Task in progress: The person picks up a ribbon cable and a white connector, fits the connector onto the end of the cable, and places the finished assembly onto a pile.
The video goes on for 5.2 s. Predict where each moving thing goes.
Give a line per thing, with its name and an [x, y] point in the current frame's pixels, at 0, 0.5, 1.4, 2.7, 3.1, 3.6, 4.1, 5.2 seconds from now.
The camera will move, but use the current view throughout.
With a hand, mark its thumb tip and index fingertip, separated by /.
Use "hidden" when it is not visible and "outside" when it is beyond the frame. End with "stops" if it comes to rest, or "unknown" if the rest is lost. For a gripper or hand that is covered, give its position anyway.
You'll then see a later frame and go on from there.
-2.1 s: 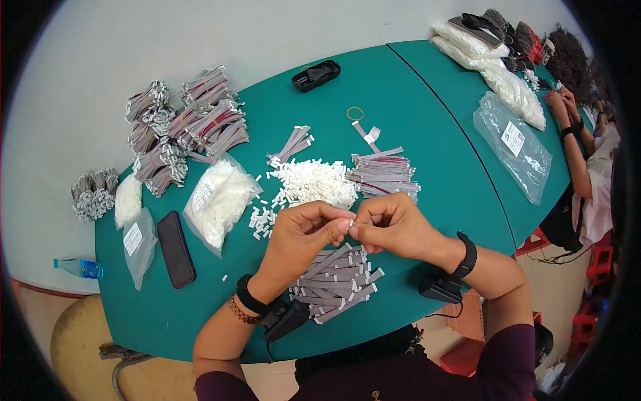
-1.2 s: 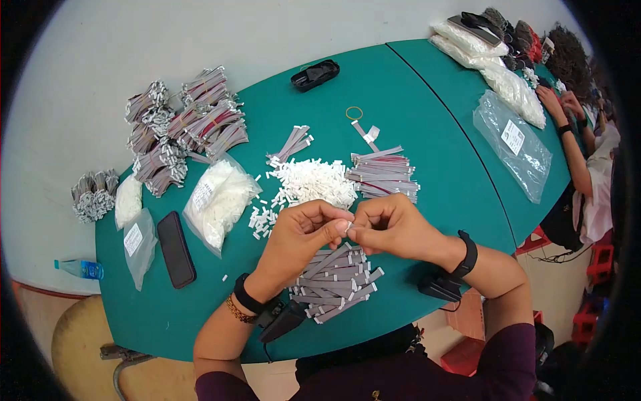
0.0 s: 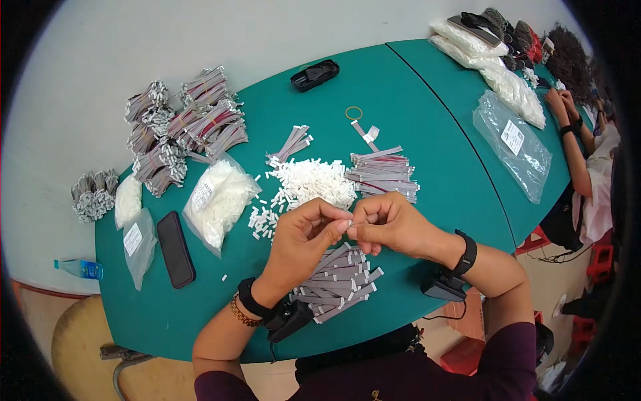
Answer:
grey ribbon cable: [354, 225] [352, 226] [351, 221] [347, 241] [345, 236] [347, 239] [341, 212] [343, 221]
small white connector: [350, 224] [346, 227] [345, 223] [344, 240] [341, 236] [337, 223] [333, 211] [338, 220]
left hand: [346, 224]/[347, 220] [342, 222]/[347, 219] [340, 218]/[344, 226] [346, 232]/[339, 243] [342, 225]/[338, 240] [347, 231]/[340, 242] [329, 206]/[328, 221] [335, 209]/[333, 229]
right hand: [351, 233]/[361, 240] [353, 231]/[354, 240] [353, 229]/[359, 240] [352, 240]/[359, 254] [350, 234]/[358, 250] [351, 238]/[358, 252] [354, 220]/[353, 210] [358, 227]/[362, 223]

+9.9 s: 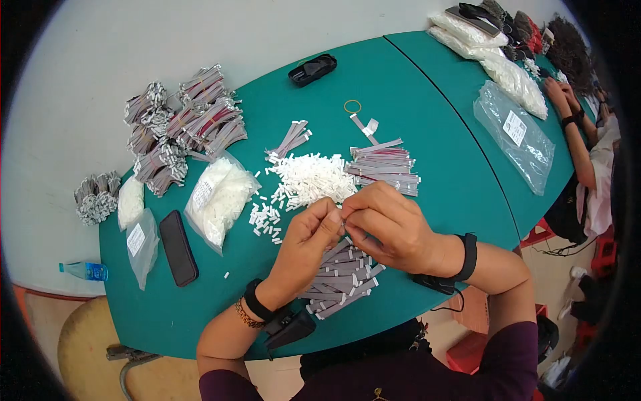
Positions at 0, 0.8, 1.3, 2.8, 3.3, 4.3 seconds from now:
grey ribbon cable: [344, 220] [357, 230] [366, 237] [350, 217] stops
right hand: [355, 225]/[359, 221] [352, 228]/[352, 220] [353, 215]/[354, 215] [346, 227]/[353, 234] [347, 223]/[349, 231] [345, 222]/[352, 227]

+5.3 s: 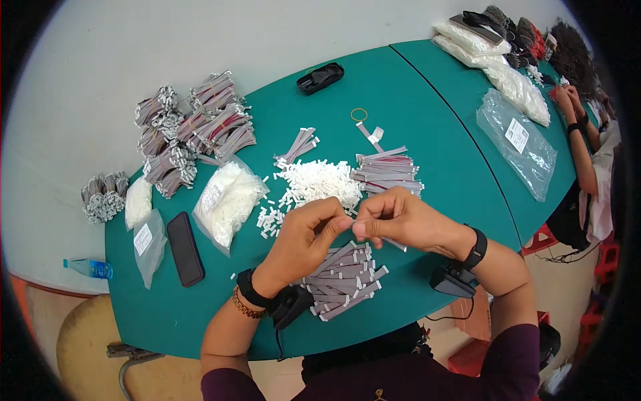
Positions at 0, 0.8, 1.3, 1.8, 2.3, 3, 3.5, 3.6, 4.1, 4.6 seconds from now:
grey ribbon cable: [379, 232] [355, 218] [359, 200] [365, 204] [363, 221] [355, 228] [354, 223] [354, 222] [355, 211] [352, 214]
small white connector: [354, 221] [350, 218] [341, 218] [360, 224] [375, 246] hidden hidden hidden hidden hidden
left hand: [348, 219]/[337, 230] [344, 217]/[332, 228] [342, 221]/[341, 227] [362, 231]/[359, 234] [346, 219]/[349, 202] [343, 217]/[346, 208] [344, 217]/[347, 213] [346, 217]/[350, 210] [346, 217]/[350, 207] [344, 215]/[348, 212]
right hand: [355, 231]/[364, 241] [353, 230]/[360, 241] [379, 185]/[378, 188] [373, 180]/[362, 194] [360, 211]/[350, 223] [355, 223]/[349, 236] [354, 219]/[347, 227] [355, 218]/[348, 226] [357, 216]/[350, 225] [353, 221]/[349, 228]

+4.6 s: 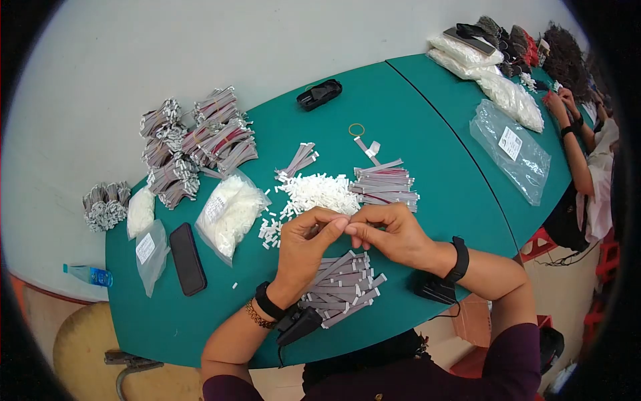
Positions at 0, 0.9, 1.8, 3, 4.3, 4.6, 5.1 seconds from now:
left hand: [343, 223]/[347, 221] [337, 235]/[330, 227] [336, 221]/[343, 215] [341, 222]/[347, 221] [344, 228]/[349, 223] [347, 232]/[349, 224] [337, 216]/[348, 224]
right hand: [352, 229]/[347, 236] [352, 224]/[351, 233] [354, 232]/[353, 241] [353, 232]/[352, 241] [355, 232]/[356, 244] stops

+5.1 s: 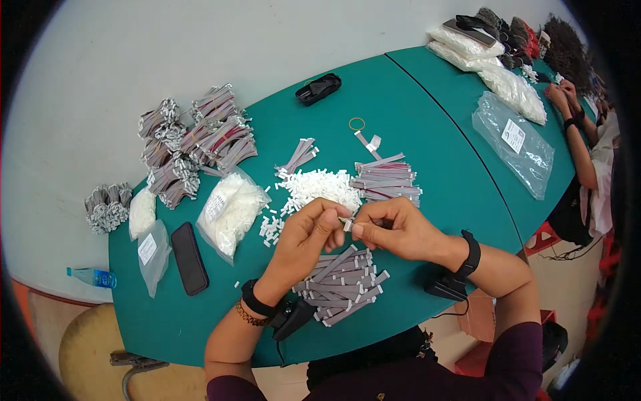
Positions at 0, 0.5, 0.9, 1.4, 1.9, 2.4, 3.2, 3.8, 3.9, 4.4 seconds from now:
left hand: [337, 213]/[349, 221] [348, 226]/[339, 240] [349, 227]/[342, 242] [348, 226]/[340, 243] [351, 227]/[344, 242] [342, 220]/[341, 240] [348, 226]/[342, 242] [340, 217]/[336, 238] [340, 216]/[338, 238] [341, 221]/[330, 238]

